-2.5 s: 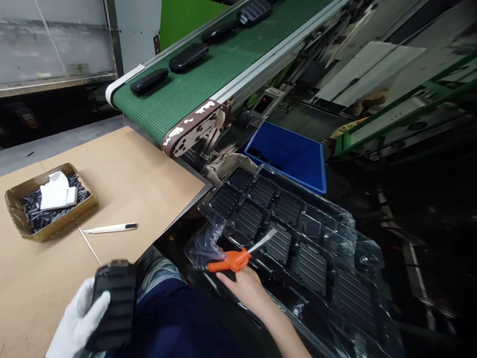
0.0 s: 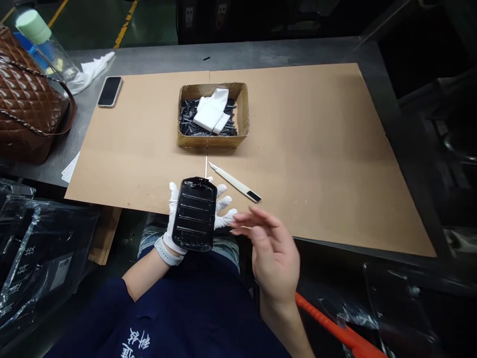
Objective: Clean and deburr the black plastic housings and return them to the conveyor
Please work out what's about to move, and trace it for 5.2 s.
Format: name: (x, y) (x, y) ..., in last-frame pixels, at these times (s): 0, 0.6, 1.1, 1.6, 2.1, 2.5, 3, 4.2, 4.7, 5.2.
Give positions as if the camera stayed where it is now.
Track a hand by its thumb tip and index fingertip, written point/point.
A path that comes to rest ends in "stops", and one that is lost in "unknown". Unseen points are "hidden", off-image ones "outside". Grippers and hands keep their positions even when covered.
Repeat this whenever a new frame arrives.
black ribbed plastic housing: (195, 214) (220, 239) hidden hidden hidden hidden hidden hidden hidden hidden
black ribbed plastic housing: outside outside outside outside outside (392, 39) (214, 154) (154, 165) (149, 155) (141, 156)
white wiping cloth: (211, 108) (211, 108) (211, 108) (211, 108) (211, 108) (211, 108) (211, 108) (208, 117) (207, 89) (163, 181)
left hand: (175, 182)/(210, 179) (207, 190)/(197, 205) (231, 204)/(224, 199) (234, 202)/(228, 196) (248, 202)/(242, 205) (233, 188)/(235, 194) (174, 167)/(183, 170) (145, 160)/(143, 170) (142, 149)/(147, 148) (132, 148)/(150, 143)
right hand: (247, 226)/(241, 210) (233, 262)/(222, 235) unknown

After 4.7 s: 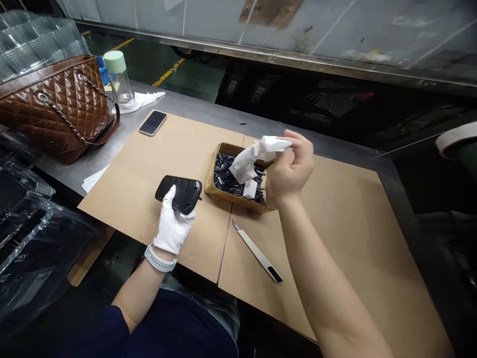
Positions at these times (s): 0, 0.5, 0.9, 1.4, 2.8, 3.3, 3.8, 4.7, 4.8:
black ribbed plastic housing: (179, 193) (174, 195) (167, 199) (169, 200) (181, 207) (183, 205) (184, 210) (189, 213) (184, 214)
white wiping cloth: (255, 156) (197, 235) (192, 238) (188, 245) (198, 244) (196, 246) (193, 249) (201, 266) (197, 258)
left hand: (176, 187)/(181, 188) (174, 189)/(188, 186) (167, 195)/(180, 190) (173, 204)/(171, 195) (175, 199)/(180, 193) (173, 195)/(183, 194) (182, 202)/(188, 200) (185, 205)/(191, 205) (181, 203)/(189, 203)
right hand: (283, 144)/(274, 141) (196, 210)/(195, 203) (196, 207)/(191, 205) (193, 210)/(191, 215) (187, 228)/(190, 222) unknown

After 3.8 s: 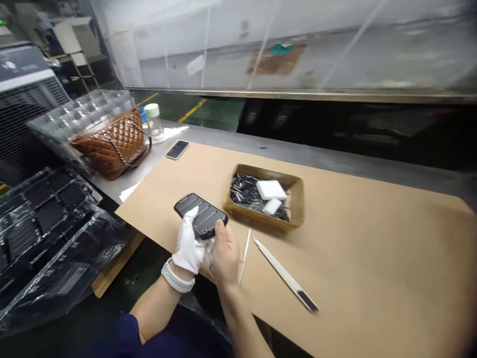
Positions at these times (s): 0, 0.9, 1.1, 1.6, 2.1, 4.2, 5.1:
black ribbed plastic housing: (200, 215) (204, 217) (201, 219) (201, 214) (197, 214) (221, 209) (194, 216)
white wiping cloth: (209, 251) (216, 267) (212, 260) (209, 257) (211, 252) (222, 247) (248, 228)
left hand: (199, 208)/(204, 208) (201, 210)/(207, 211) (199, 211)/(206, 212) (198, 207)/(207, 208) (204, 217)/(196, 206) (218, 207)/(213, 197) (190, 215)/(204, 204)
right hand: (219, 219)/(206, 220) (219, 229)/(218, 231) (222, 225)/(216, 229) (222, 221)/(215, 226) (219, 219)/(210, 220) (220, 240)/(215, 241) (252, 226)/(250, 214)

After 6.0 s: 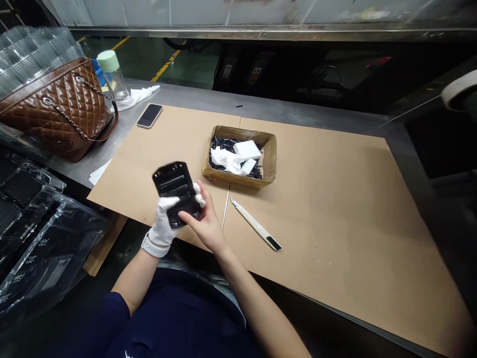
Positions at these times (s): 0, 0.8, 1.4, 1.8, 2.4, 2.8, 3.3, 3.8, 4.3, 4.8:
black ribbed plastic housing: (177, 194) (172, 189) (173, 196) (189, 214) (189, 219) (189, 218) (190, 217) (193, 217) stops
white utility knife: (256, 226) (256, 226) (247, 215) (210, 208) (204, 207) (203, 207) (202, 206) (204, 207) (199, 207) (218, 208)
left hand: (175, 195)/(188, 184) (165, 181)/(177, 173) (147, 178)/(173, 171) (167, 193)/(191, 183) (173, 203)/(197, 191) (173, 200)/(197, 189) (179, 199)/(197, 191) (177, 199)/(200, 190) (179, 202)/(195, 190) (182, 203)/(198, 188)
right hand: (181, 210)/(197, 178) (187, 213)/(178, 212) (244, 218)/(253, 219) (211, 216)/(202, 194) (202, 215)/(196, 192) (203, 214)/(198, 192) (202, 213)/(195, 194) (203, 214)/(195, 189) (198, 212)/(191, 188) (204, 208)/(196, 193)

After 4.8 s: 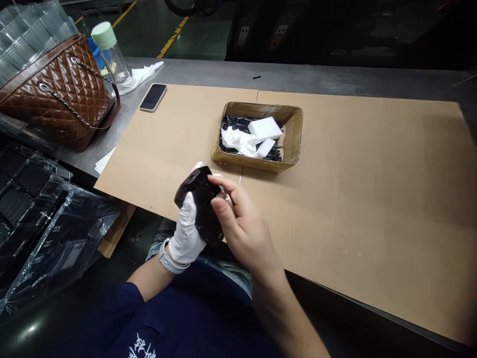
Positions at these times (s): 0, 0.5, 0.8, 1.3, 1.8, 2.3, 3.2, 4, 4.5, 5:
black ribbed plastic housing: (201, 205) (194, 200) (175, 200) (188, 182) (192, 174) (191, 180) (182, 182) (178, 191) (175, 191) (180, 192)
white wiping cloth: (238, 140) (238, 140) (238, 140) (236, 139) (182, 168) (187, 163) (182, 166) (222, 142) stops
white utility knife: (226, 195) (242, 189) (230, 185) (241, 194) stops
large white sponge block: (265, 128) (265, 128) (265, 128) (265, 128) (265, 128) (265, 128) (265, 128) (256, 131) (281, 110) (214, 173)
left hand: (186, 190)/(205, 174) (178, 181)/(194, 169) (176, 176)/(191, 177) (191, 183)/(187, 186) (194, 178)/(200, 166) (195, 179)/(201, 174) (191, 180)/(192, 179) (177, 186)/(182, 178) (175, 192)/(175, 190) (183, 190)/(189, 179)
right hand: (210, 196)/(202, 179) (220, 183)/(220, 192) (221, 186)/(230, 186) (234, 132)/(240, 135) (184, 175)/(185, 170) (191, 167)/(193, 172) (181, 164)/(187, 170) (248, 124)/(245, 124) (258, 117)/(280, 105) (199, 193)/(207, 179)

